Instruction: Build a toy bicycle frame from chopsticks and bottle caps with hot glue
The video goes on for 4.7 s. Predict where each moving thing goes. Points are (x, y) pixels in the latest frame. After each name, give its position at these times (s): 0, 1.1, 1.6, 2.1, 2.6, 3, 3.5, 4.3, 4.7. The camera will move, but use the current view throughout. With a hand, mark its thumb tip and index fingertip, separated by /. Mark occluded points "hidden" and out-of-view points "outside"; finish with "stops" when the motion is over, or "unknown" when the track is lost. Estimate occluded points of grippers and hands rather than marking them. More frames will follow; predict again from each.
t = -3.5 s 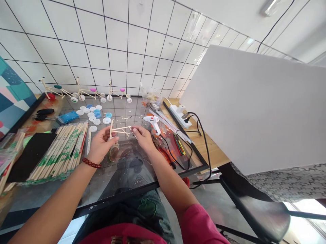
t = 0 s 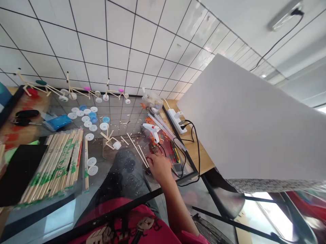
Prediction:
red-handled pliers: (155, 152) (155, 152) (155, 152) (155, 152) (158, 156) (155, 173) (148, 158) (140, 143) (139, 142)
cut chopstick piece: (143, 155) (116, 159) (109, 161) (113, 166) (122, 160) (125, 160) (126, 155) (121, 152) (128, 162)

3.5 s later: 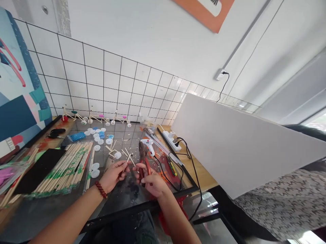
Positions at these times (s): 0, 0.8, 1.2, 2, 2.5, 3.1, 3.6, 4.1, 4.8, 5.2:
red-handled pliers: (144, 163) (138, 150) (138, 150) (136, 149) (136, 152) (139, 151) (140, 151) (135, 152) (125, 164) (124, 166)
cut chopstick piece: (126, 165) (122, 163) (127, 173) (131, 167) (124, 179) (126, 176) (128, 168) (117, 162) (117, 165) (117, 166)
left hand: (130, 164)/(131, 164) (125, 160)/(126, 160) (132, 167)/(132, 171) (122, 177)/(134, 169) unknown
right hand: (142, 185)/(137, 167) (135, 169)/(132, 157) (133, 161)/(132, 161) (132, 164)/(132, 166) (130, 167)/(131, 168) (134, 165)/(134, 166) (131, 163)/(132, 167) (137, 170)/(134, 170) (133, 179)/(127, 177) (132, 182)/(128, 179)

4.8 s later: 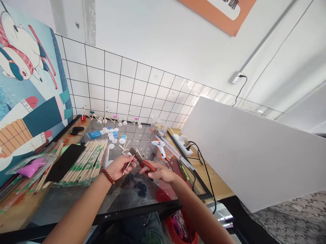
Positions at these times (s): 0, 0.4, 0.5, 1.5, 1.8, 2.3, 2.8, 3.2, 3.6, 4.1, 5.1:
red-handled pliers: (143, 162) (142, 163) (143, 162) (145, 166) (145, 167) (147, 168) (148, 168) (154, 175) (156, 177) stops
cut chopstick piece: (129, 163) (129, 164) (131, 163) (133, 165) (133, 166) (134, 167) (135, 167) (141, 170) (141, 173) (142, 174) (141, 176)
left hand: (135, 157)/(135, 161) (135, 157)/(135, 163) (136, 157)/(136, 162) (136, 161)/(138, 164) (137, 162)/(138, 165) (138, 163)/(139, 167) (140, 162)/(139, 167) (145, 168)/(144, 174) (145, 170)/(145, 175) (146, 173)/(146, 177) (147, 173)/(147, 178)
right hand: (148, 177)/(141, 175) (147, 180)/(142, 177) (148, 179)/(143, 176) (149, 184)/(142, 177) (151, 184)/(144, 181) (156, 185)/(146, 181) (156, 185)/(146, 181) (163, 194)/(151, 188) (162, 197)/(152, 189) (163, 201)/(153, 191) (163, 201)/(152, 192)

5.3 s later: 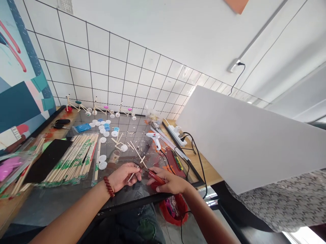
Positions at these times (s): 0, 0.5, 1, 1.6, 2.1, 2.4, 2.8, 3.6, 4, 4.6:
red-handled pliers: (151, 174) (151, 174) (150, 174) (150, 174) (150, 173) (153, 159) (150, 155) (146, 150) (156, 158) (156, 158)
cut chopstick piece: (135, 170) (136, 170) (136, 170) (135, 170) (138, 163) (134, 153) (137, 166) (138, 166) (131, 163) (131, 163)
left hand: (141, 169)/(141, 172) (142, 170)/(140, 172) (142, 170)/(139, 172) (142, 170)/(139, 172) (141, 169)/(139, 171) (131, 157)/(133, 159) (129, 166)/(133, 167) (129, 169)/(134, 166) (130, 158)/(134, 157) (130, 151)/(128, 149)
right hand: (158, 194)/(147, 187) (158, 195)/(147, 187) (158, 194)/(147, 187) (158, 194)/(147, 187) (158, 195)/(148, 186) (152, 173)/(150, 170) (148, 166)/(149, 158) (146, 158)/(145, 153) (137, 146)/(136, 146) (137, 151)/(136, 147)

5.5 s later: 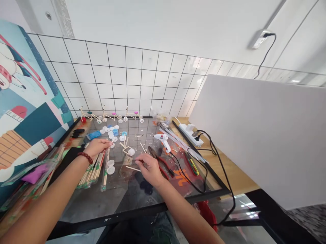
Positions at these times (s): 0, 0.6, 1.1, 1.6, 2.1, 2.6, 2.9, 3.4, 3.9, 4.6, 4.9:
short chopstick piece: (139, 161) hidden hidden (126, 169) (116, 191) (117, 184) (118, 182) (126, 183) (123, 177) (125, 176) (126, 176)
left hand: (115, 145)/(112, 147) (118, 142)/(116, 141) (121, 128)/(119, 127) (128, 170)/(123, 177) (115, 190)/(115, 196) (113, 182)/(112, 185) (116, 177)/(114, 191) (122, 182)/(118, 191) (120, 181)/(122, 185) (92, 168)/(97, 164) (95, 166)/(99, 162)
right hand: (138, 161)/(135, 162) (127, 179)/(126, 179) (128, 178)/(127, 179) (130, 171)/(125, 166) (123, 188)/(121, 188) (122, 187)/(122, 184) (124, 185)/(122, 181) (143, 164)/(144, 165) (132, 177)/(131, 169) (131, 179)/(128, 180) (132, 180)/(129, 180)

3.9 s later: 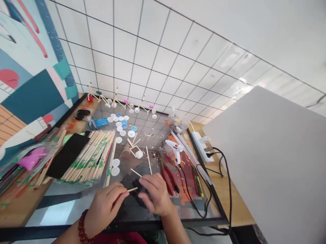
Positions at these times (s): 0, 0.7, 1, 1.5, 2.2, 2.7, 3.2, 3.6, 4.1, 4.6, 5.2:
short chopstick piece: (131, 190) (133, 186) (133, 186) (132, 185) (133, 181) (140, 172) (137, 174) (138, 174) (135, 177) (142, 179) (133, 179)
small black sleeve piece: hidden hidden hidden hidden (126, 166) (136, 169) (133, 168) (134, 172) (131, 172) (134, 172) hidden
left hand: (126, 191)/(128, 195) (97, 165)/(102, 159) (100, 162)/(105, 157) (100, 159)/(105, 158) (122, 162)/(124, 163) (135, 168)/(136, 168) (133, 166)/(129, 169) (134, 168)/(131, 170) (134, 172)/(130, 172) (138, 179)/(139, 167) (136, 177)/(135, 177)
right hand: (141, 193)/(140, 181) (138, 189)/(134, 188) (137, 189)/(135, 188) (137, 188)/(135, 189) (137, 185)/(135, 186) (139, 172)/(139, 176) (142, 173)/(140, 173) (138, 175)/(137, 177) (137, 177)/(136, 175) (144, 194)/(142, 195) (149, 177)/(149, 178)

